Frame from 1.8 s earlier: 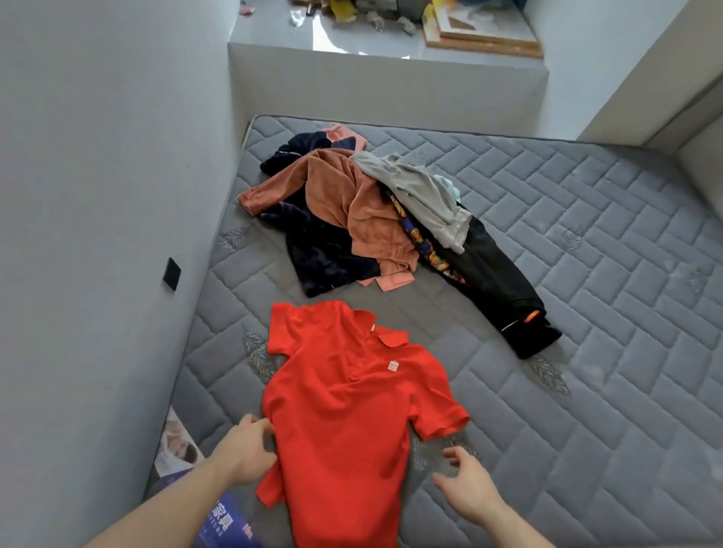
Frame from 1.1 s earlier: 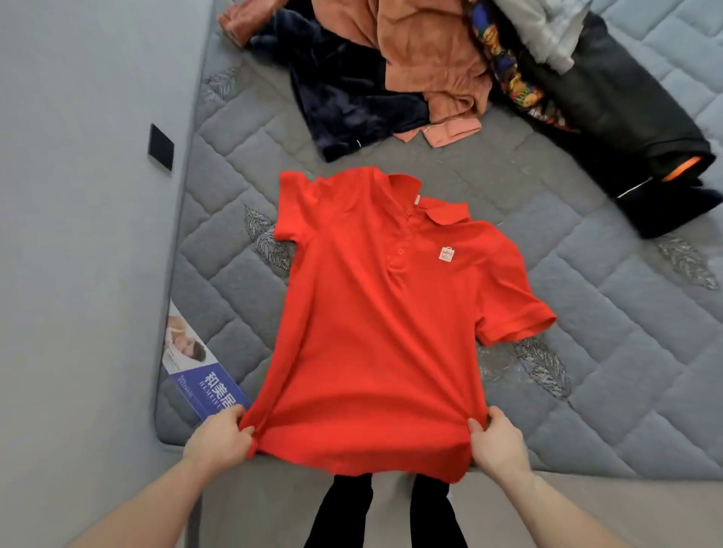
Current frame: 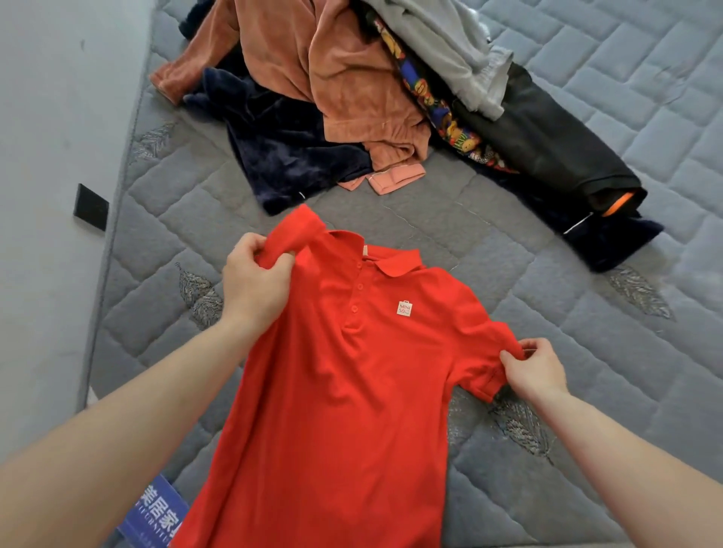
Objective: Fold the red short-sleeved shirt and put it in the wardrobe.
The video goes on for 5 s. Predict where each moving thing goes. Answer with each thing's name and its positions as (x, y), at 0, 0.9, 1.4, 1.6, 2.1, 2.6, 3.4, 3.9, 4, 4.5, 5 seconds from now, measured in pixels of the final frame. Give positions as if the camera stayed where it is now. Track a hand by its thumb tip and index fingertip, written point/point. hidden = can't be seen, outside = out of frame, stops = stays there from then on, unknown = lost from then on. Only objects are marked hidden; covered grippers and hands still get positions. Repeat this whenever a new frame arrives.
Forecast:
red short-sleeved polo shirt: (345, 395) (393, 403) (391, 403) (397, 395) (395, 372) (387, 424) (390, 416) (389, 370) (388, 363) stops
left hand: (288, 254)/(279, 255) (321, 488)/(296, 449) outside (427, 509)/(419, 484) (433, 442)/(437, 392) (331, 371)/(340, 353) (328, 542)/outside (342, 404)/(328, 401) (333, 396)/(322, 393) (357, 403)/(349, 386) (363, 430)/(333, 416)
right hand: (501, 351)/(515, 350) (465, 448)/(480, 435) (468, 462)/(477, 453) (489, 424)/(505, 416) (484, 360)/(493, 365) (374, 375)/(372, 345) (430, 540)/(431, 531) (440, 438)/(451, 429) (453, 428)/(456, 419) (424, 428)/(429, 418) (419, 418)/(439, 427)

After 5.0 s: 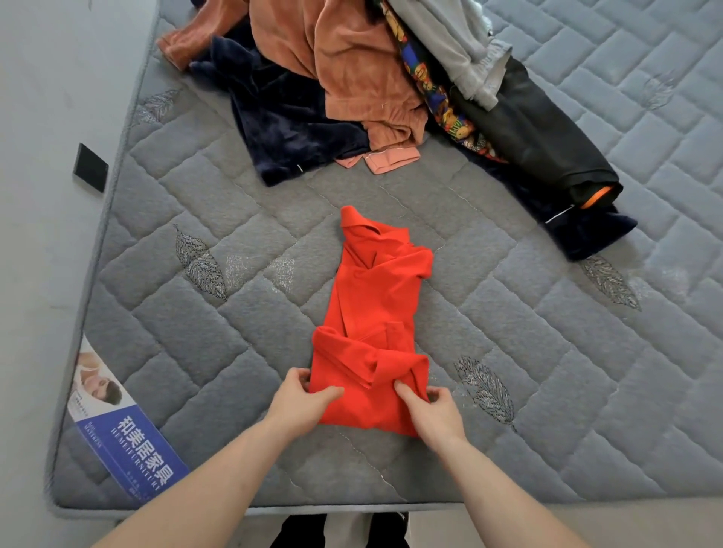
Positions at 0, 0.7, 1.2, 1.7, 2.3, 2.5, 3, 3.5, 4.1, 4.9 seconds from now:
red short-sleeved polo shirt: (374, 328) (374, 337) (371, 403) (368, 325) (364, 330) (367, 353) (378, 356) outside hidden hidden
left hand: (343, 388)/(316, 377) (332, 349)/(306, 339) (338, 482)/(327, 491) (337, 298)/(314, 292) (349, 303)/(344, 298) (331, 359)/(318, 355) (360, 344)/(352, 329) outside/(698, 458) unknown
right hand: (396, 381)/(415, 393) (403, 348)/(429, 352) (422, 455)/(442, 416) (408, 297)/(422, 297) (392, 338)/(407, 335) (407, 334)/(415, 327) (398, 359)/(413, 361) outside unknown

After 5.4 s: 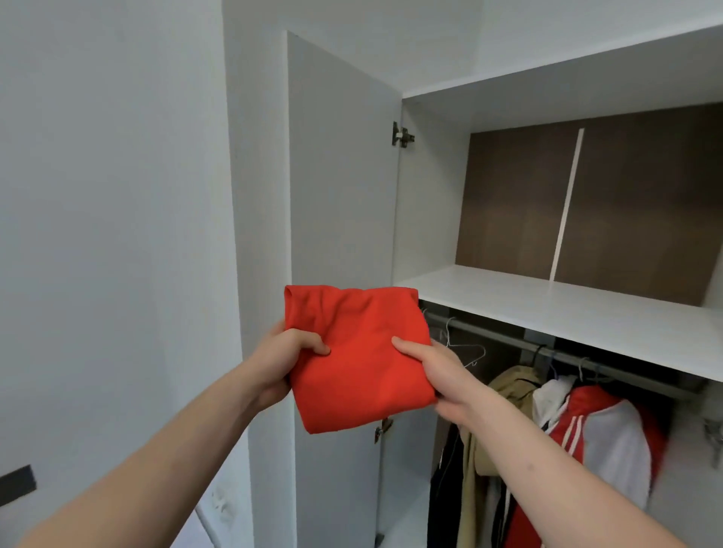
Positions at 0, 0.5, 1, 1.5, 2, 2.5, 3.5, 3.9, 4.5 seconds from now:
red short-sleeved polo shirt: (359, 356) (413, 282) (455, 255) (455, 268) (466, 264) (472, 259) (473, 256) (469, 254) hidden
left hand: (326, 355)/(330, 325) (388, 281)/(390, 273) (436, 245)/(436, 242) (454, 284)/(459, 275) (448, 277)/(461, 269) (449, 275)/(453, 265) (446, 279)/(444, 274) (420, 290)/(420, 287) (183, 418)/(188, 388)
right hand: (390, 341)/(390, 334) (437, 277)/(438, 268) (475, 257)/(476, 252) (466, 276)/(472, 263) (468, 283)/(471, 270) (469, 277)/(476, 266) (465, 277)/(470, 260) (449, 285)/(447, 270) (244, 377)/(230, 353)

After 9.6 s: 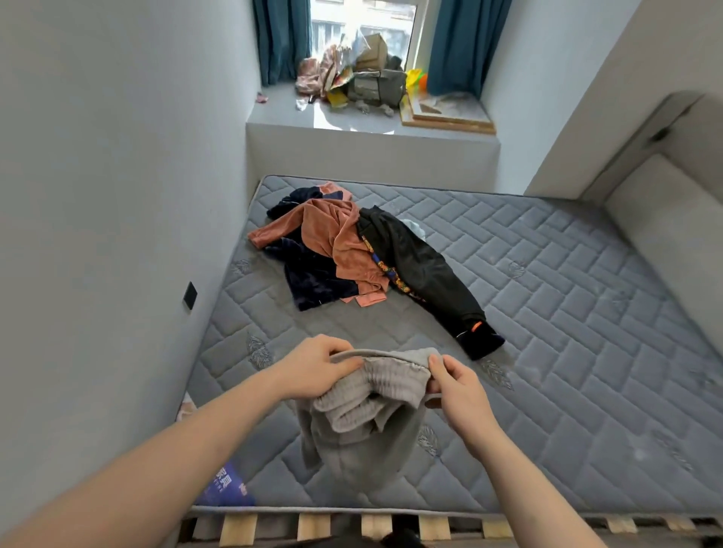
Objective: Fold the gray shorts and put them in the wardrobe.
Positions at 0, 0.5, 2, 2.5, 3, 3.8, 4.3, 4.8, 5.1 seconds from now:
gray shorts: (367, 412) (353, 352) (353, 361) (354, 205) (340, 401) (344, 402) (363, 395) (379, 404) (382, 410)
left hand: (361, 357)/(349, 373) (377, 267)/(348, 292) (241, 262)/(256, 267) (239, 190)/(252, 176) (268, 451)/(266, 439) (288, 463)/(263, 467) (339, 436)/(339, 416) (391, 460)/(394, 450) (379, 383)/(372, 375)
right hand: (429, 354)/(429, 384) (396, 328)/(415, 308) (447, 286)/(444, 289) (457, 210)/(447, 192) (405, 452)/(407, 442) (361, 475)/(359, 464) (387, 461)/(381, 454) (418, 455)/(413, 448) (397, 431)/(404, 424)

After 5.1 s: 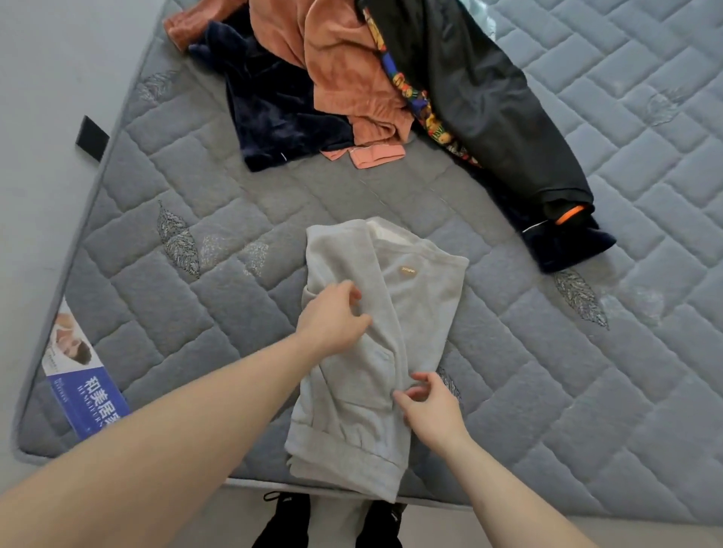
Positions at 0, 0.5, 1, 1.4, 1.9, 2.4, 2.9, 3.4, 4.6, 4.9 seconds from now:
gray shorts: (373, 350) (378, 348) (389, 348) (377, 347) (358, 363) (364, 411) (353, 424) stops
left hand: (368, 315)/(359, 297) (386, 255)/(385, 264) (406, 299)/(411, 286) (381, 363)/(393, 332) (323, 286)/(352, 219) (289, 434)/(292, 420) (300, 440)/(294, 420) (316, 375)/(298, 318) (323, 413)/(303, 417) (320, 412)/(271, 393)
right hand: (392, 394)/(407, 380) (407, 392)/(408, 393) (450, 345)/(460, 334) (430, 266)/(446, 273) (423, 324)/(408, 318) (446, 484)/(419, 468) (408, 446)/(429, 428) (393, 397)/(423, 371) (403, 419)/(425, 424) (398, 412)/(412, 406)

